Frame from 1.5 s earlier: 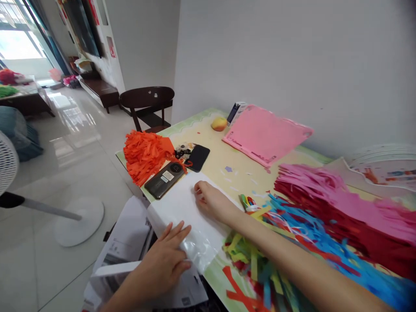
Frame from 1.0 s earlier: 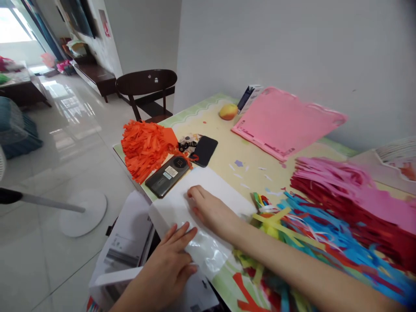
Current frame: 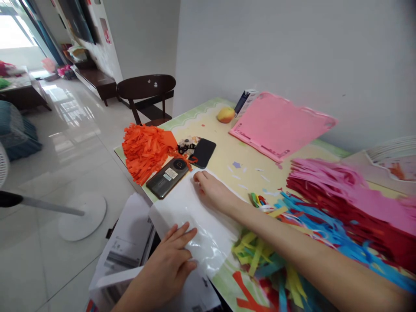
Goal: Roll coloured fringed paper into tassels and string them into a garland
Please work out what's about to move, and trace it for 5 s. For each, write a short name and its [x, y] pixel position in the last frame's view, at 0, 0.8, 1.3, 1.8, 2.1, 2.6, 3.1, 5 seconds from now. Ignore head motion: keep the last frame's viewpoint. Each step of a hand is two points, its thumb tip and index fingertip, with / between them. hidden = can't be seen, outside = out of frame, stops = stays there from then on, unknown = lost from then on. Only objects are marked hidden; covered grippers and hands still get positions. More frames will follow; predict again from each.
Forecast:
multicoloured bundle of paper tassels: [273, 256] [273, 256] [273, 256] [273, 256] [273, 256] [291, 277] outside hidden
left hand: [193, 264]/[193, 274] outside/[121, 284] unknown
right hand: [203, 187]/[194, 184] outside unknown

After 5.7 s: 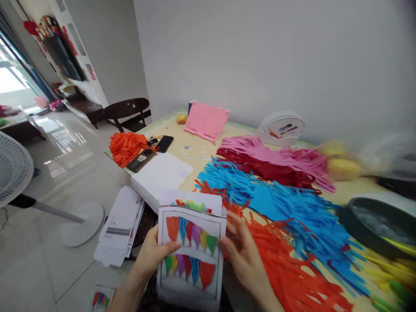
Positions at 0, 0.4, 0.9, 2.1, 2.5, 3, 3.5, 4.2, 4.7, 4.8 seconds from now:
white packaging box with tassel garland picture: [191, 256] [196, 259] [193, 257] [201, 272] [200, 279] [204, 288] [208, 290] [211, 289] [213, 296] [215, 295]
multicoloured bundle of paper tassels: [194, 206] [198, 215] [197, 216] [201, 232] [201, 233] [206, 240] hidden hidden hidden hidden
left hand: [180, 243]/[178, 228] [183, 253]/[183, 237] [171, 229]/[169, 215] [176, 234]/[180, 229] [182, 235]/[188, 228] [183, 238]/[192, 231] [184, 242]/[196, 242] [194, 244]/[206, 237] [202, 252]/[204, 246] [203, 250]/[206, 249]
right hand: [217, 234]/[217, 218] [225, 235]/[226, 222] [223, 237]/[222, 231] [225, 247]/[213, 239] [216, 243]/[208, 228] [224, 243]/[208, 241] [226, 261]/[209, 249] [220, 249]/[207, 240] [221, 253]/[207, 244] [223, 252]/[208, 244]

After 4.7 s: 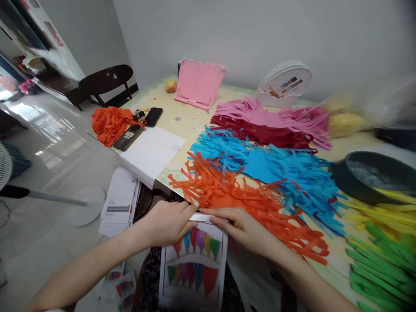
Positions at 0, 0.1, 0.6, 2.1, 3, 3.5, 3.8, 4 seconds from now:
white packaging box with tassel garland picture: [194, 263] [195, 261] [195, 264] [192, 263] [193, 265] [193, 268] [195, 271] [195, 272]
left hand: [192, 219]/[194, 214] [192, 218]/[196, 216] [193, 218]/[198, 223] [174, 212]/[171, 215] [167, 217]/[173, 217] [162, 224]/[173, 223] [162, 230]/[176, 227] [164, 231]/[176, 228]
right hand: [210, 218]/[196, 212] [211, 218]/[198, 212] [213, 222]/[198, 216] [209, 218]/[197, 214] [213, 223]/[199, 219] [215, 230]/[198, 225] [220, 239]/[202, 232] [220, 239]/[203, 232]

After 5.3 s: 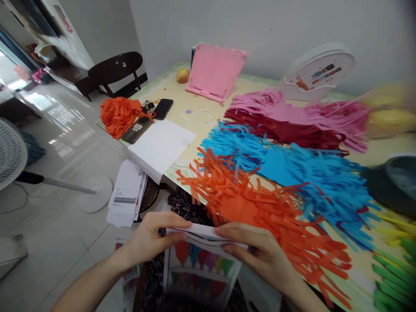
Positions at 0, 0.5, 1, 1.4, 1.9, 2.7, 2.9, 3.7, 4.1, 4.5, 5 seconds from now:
white packaging box with tassel garland picture: [200, 270] [183, 240] [155, 199] [159, 189] [172, 184] [171, 183] [172, 184] [152, 192] [184, 249] [197, 265] [200, 270]
left hand: [184, 236]/[191, 229] [181, 226]/[190, 219] [167, 188]/[172, 186] [168, 185]/[173, 184] [168, 187]/[174, 185] [169, 186]/[173, 186] [168, 189]/[174, 185] [157, 180]/[164, 179] [182, 210]/[191, 204] [188, 218]/[200, 213] [190, 223]/[195, 206]
right hand: [225, 245]/[213, 234] [201, 229]/[188, 222] [179, 152]/[173, 148] [173, 153]/[166, 150] [171, 149]/[165, 145] [174, 143]/[168, 140] [174, 142]/[168, 139] [179, 129]/[182, 121] [191, 205]/[191, 193] [205, 211]/[204, 199] [204, 223]/[195, 217]

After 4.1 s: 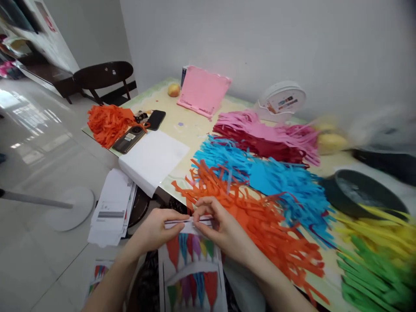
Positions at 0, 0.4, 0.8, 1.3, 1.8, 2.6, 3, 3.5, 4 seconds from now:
white packaging box with tassel garland picture: [192, 270] [207, 288] [211, 294] [91, 260] hidden hidden hidden hidden hidden
blue fringed paper stack: [263, 176] [263, 176] [263, 176] [263, 176] [263, 176] [263, 176] [263, 176] [257, 170] [261, 170]
left hand: [185, 226]/[193, 219] [193, 235]/[204, 229] [196, 240]/[201, 222] [83, 270]/[87, 253] unknown
right hand: [196, 221]/[196, 208] [209, 226]/[208, 214] [210, 240]/[201, 234] [160, 266]/[149, 244] [213, 285]/[204, 270] outside [305, 195]/[291, 186] [271, 179]/[274, 166] [284, 176]/[283, 161]

